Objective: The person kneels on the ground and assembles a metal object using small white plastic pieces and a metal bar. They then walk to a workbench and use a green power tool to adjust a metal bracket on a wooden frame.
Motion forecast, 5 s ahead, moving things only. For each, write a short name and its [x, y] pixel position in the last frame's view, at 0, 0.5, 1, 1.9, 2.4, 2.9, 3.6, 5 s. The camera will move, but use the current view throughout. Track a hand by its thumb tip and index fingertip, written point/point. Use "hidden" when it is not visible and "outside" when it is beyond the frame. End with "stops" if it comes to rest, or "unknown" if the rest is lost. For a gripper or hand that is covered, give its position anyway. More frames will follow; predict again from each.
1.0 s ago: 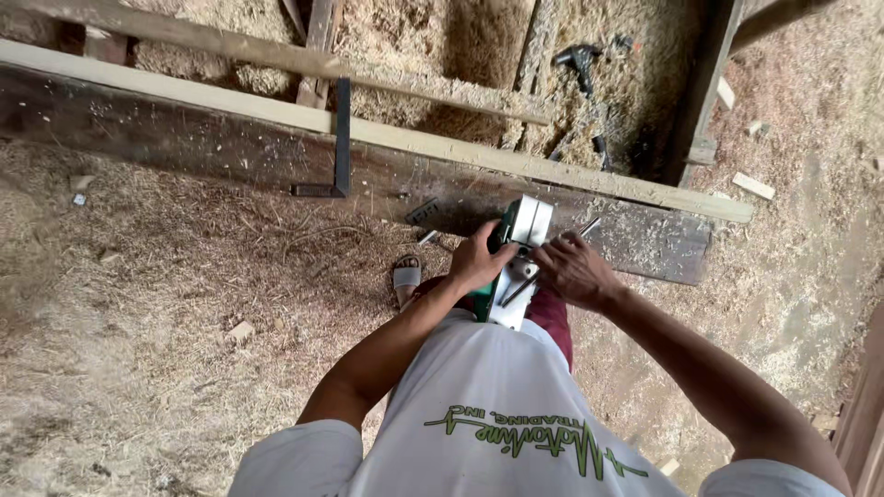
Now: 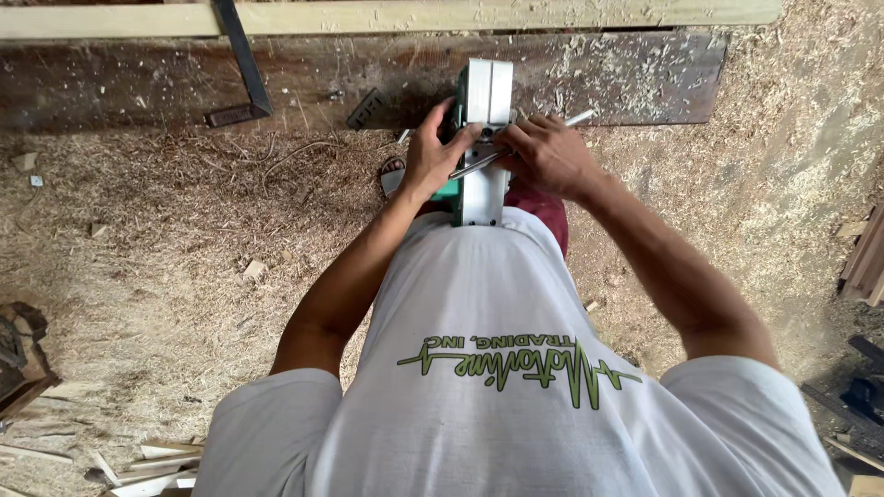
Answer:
metal T-handle socket wrench: [522, 145] [501, 136] [485, 140] [516, 115] [521, 130] [517, 127] [626, 63] [620, 65]
left hand: [477, 130]/[460, 102] [463, 123]/[451, 94] [463, 129]/[451, 101] [463, 118]/[452, 95] [469, 119]/[454, 93] [481, 125]/[465, 97] [348, 92]/[347, 89] outside/[389, 496]
right hand: [492, 172]/[504, 146] [479, 144]/[484, 123] [461, 146]/[475, 133] [515, 117]/[524, 117] [515, 152]/[498, 139] [487, 159]/[509, 134] [610, 66]/[610, 51] [493, 144]/[495, 138]

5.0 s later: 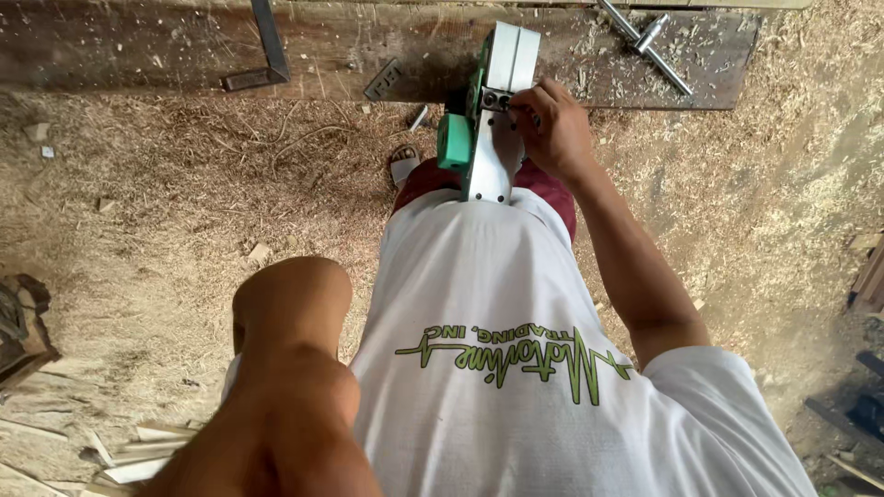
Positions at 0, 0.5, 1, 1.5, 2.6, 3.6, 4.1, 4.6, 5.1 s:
green and silver electric planer: [497, 115] [497, 117] [494, 113] [496, 110] [478, 106] stops
left hand: [347, 448]/[417, 415] [307, 494]/[396, 470] [318, 467]/[417, 435] [471, 81]/[459, 61] [490, 87]/[473, 59] stops
right hand: [516, 113]/[519, 107] [514, 110]/[517, 106] [505, 96]/[522, 105] [511, 109]/[517, 99] [503, 104]/[521, 92] [504, 102]/[511, 92] [504, 99]/[518, 85] [502, 95]/[514, 104] [502, 96]/[512, 99]

